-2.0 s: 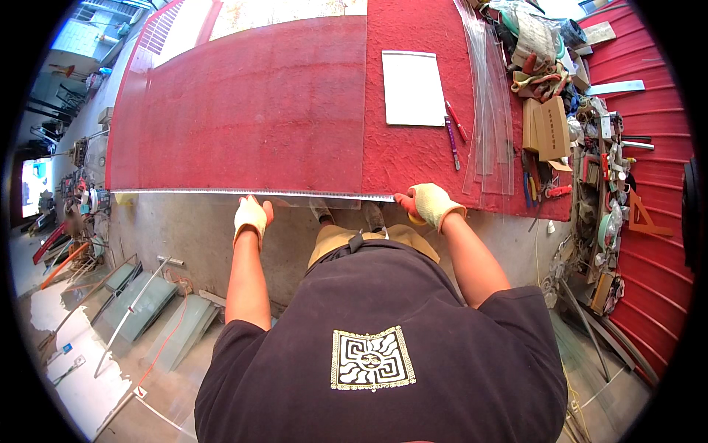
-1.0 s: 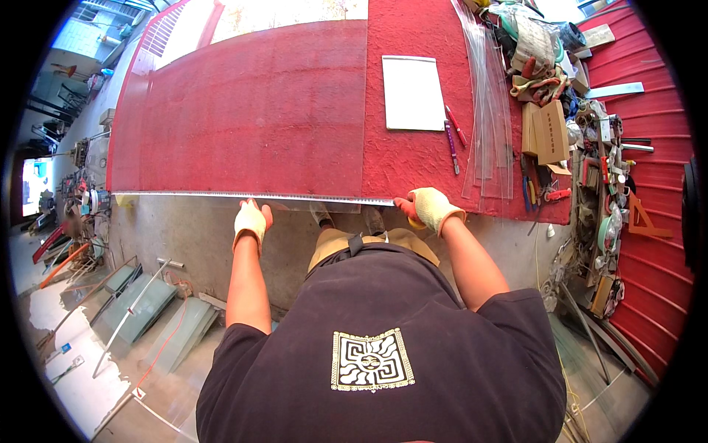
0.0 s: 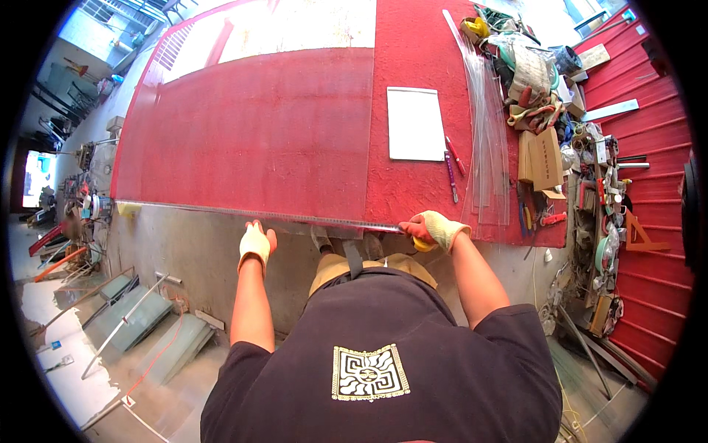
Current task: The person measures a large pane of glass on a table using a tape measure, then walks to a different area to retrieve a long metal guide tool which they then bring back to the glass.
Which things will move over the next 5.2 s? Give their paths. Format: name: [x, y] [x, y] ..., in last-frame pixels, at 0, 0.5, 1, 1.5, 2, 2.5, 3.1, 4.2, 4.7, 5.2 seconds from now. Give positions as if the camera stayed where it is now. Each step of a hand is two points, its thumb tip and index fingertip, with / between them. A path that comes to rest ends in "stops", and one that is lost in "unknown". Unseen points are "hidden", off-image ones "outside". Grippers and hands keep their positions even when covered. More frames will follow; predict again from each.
yellow tape measure: [424, 243] [410, 229] [357, 233] [355, 243] [349, 254] [344, 258] [336, 266] [322, 273] [316, 268] [314, 264]
left hand: [268, 231]/[256, 222] [270, 237]/[260, 226] [270, 235]/[260, 224] [271, 234]/[259, 222] [272, 235]/[259, 224] [272, 237]/[259, 224] [272, 237]/[260, 226] [284, 231]/[283, 233] [322, 239]/[330, 253] [318, 242]/[325, 253]
right hand: [403, 224]/[410, 232] [383, 212]/[384, 224] [336, 211]/[333, 224] [351, 216]/[341, 224] [348, 233]/[339, 236] [340, 236]/[333, 239] [334, 244]/[327, 248] [316, 253]/[311, 261] [312, 260]/[306, 260] [333, 257]/[338, 260]

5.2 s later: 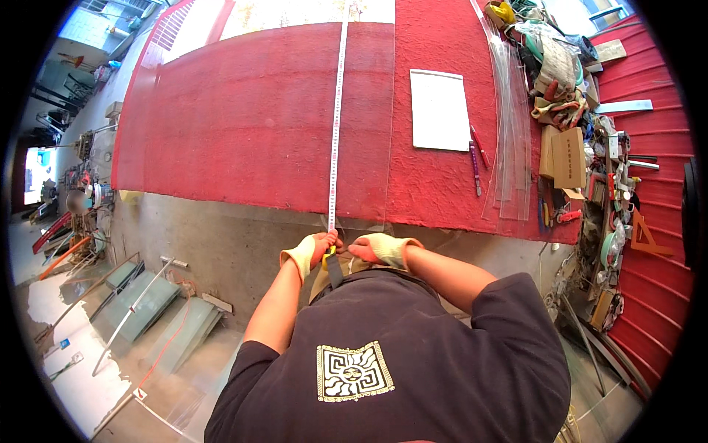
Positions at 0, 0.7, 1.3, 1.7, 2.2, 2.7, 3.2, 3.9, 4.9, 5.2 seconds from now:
left hand: [334, 230]/[340, 240] [332, 228]/[337, 228] [334, 226]/[339, 227] [334, 226]/[337, 229] [329, 226]/[333, 227] stops
right hand: [350, 247]/[355, 249] [423, 162]/[413, 177] stops

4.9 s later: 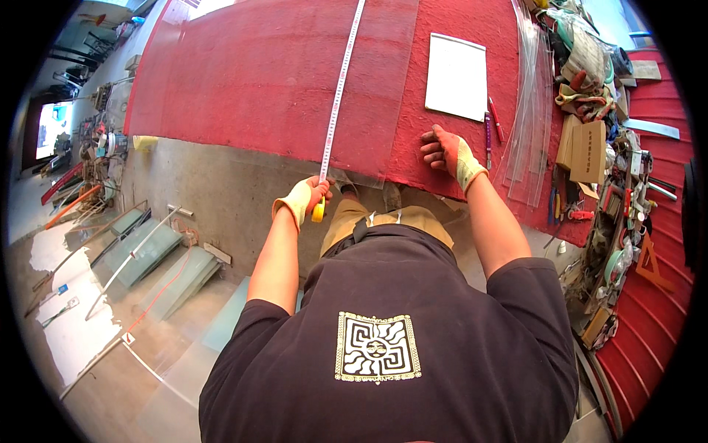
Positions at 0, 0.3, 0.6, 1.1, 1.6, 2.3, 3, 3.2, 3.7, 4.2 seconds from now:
yellow tape measure: [319, 209] [319, 210] [317, 211] [316, 214] [325, 220] [299, 233] [306, 224] [316, 222] [336, 195] [436, 143]
left hand: [327, 179]/[333, 181] [328, 179]/[333, 181] [327, 178]/[333, 181] [327, 181]/[334, 184] [328, 178]/[340, 173] [284, 183]/[300, 177] [294, 175]/[304, 167] [298, 173]/[305, 165] [310, 166]/[319, 160] [316, 226]/[318, 225]
right hand: [437, 124]/[425, 136] [436, 122]/[424, 135] [437, 124]/[424, 136] [435, 123]/[421, 136] [432, 123]/[420, 136] [432, 123]/[421, 135] [340, 185]/[338, 192] [321, 216]/[326, 217] [334, 212]/[341, 207] [435, 138]/[429, 154]

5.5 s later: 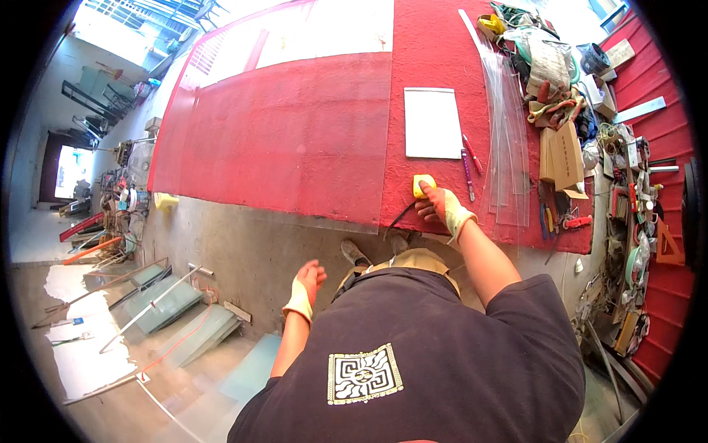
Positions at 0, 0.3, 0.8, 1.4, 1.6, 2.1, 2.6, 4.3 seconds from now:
left hand: [316, 257]/[320, 252] [390, 254]/[412, 255] [497, 424]/[527, 380] [485, 414]/[489, 399] [510, 403]/[523, 367] [485, 406]/[485, 397] [448, 399]/[456, 395] [305, 350]/[256, 362]

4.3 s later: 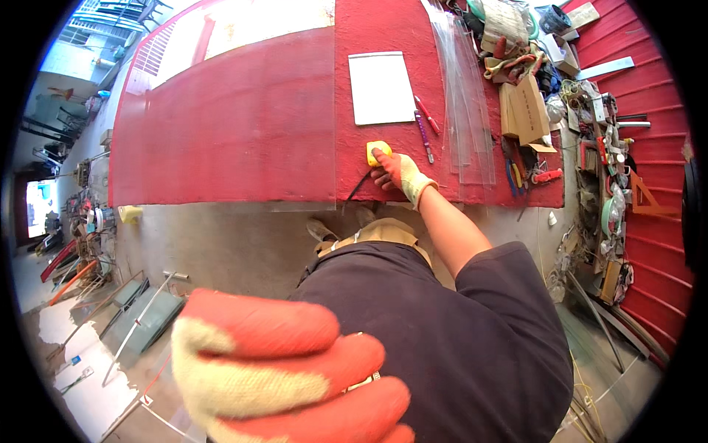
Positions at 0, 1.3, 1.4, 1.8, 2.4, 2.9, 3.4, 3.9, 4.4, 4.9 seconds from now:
yellow tape measure: [378, 153] [378, 155] [378, 154] [380, 151] [388, 140] stops
large glass pane: [227, 109] [227, 109] [227, 109] [227, 109] [227, 109] [204, 127] [199, 118] [180, 128] [160, 146] [151, 154]
left hand: [215, 368]/[177, 382] [295, 210]/[301, 205] [290, 221]/[295, 219] [301, 289]/[301, 290] [284, 279]/[288, 275] [264, 286]/[267, 283] [212, 243]/[220, 240] [173, 212]/[186, 212] [156, 208]/[167, 207] [156, 224]/[166, 226]
right hand: [377, 146]/[373, 165] [376, 148]/[373, 166] [378, 148]/[375, 166] [380, 146]/[376, 162] [377, 175]/[380, 189] [361, 173]/[370, 184] [381, 173]/[388, 192] [387, 173]/[394, 184] [352, 216]/[358, 226] [346, 237]/[349, 247]

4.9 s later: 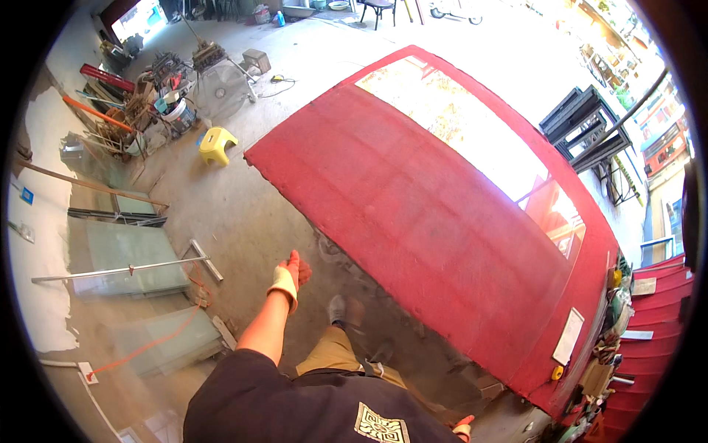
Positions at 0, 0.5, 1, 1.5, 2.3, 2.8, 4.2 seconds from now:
large glass pane: [415, 216] [421, 228] [423, 206] [427, 186] [417, 199] [417, 199] [438, 207]
left hand: [292, 248]/[300, 260] [280, 304]/[289, 314] [286, 271]/[295, 282] [295, 229]/[302, 239] [304, 213]/[313, 222] [295, 214]/[304, 221] [281, 241]/[290, 253]
right hand: [477, 405]/[463, 407] [460, 381]/[446, 384] [467, 364]/[451, 369] [492, 361]/[474, 368] [492, 368]/[472, 375] [494, 371]/[473, 378] [481, 394]/[461, 401]

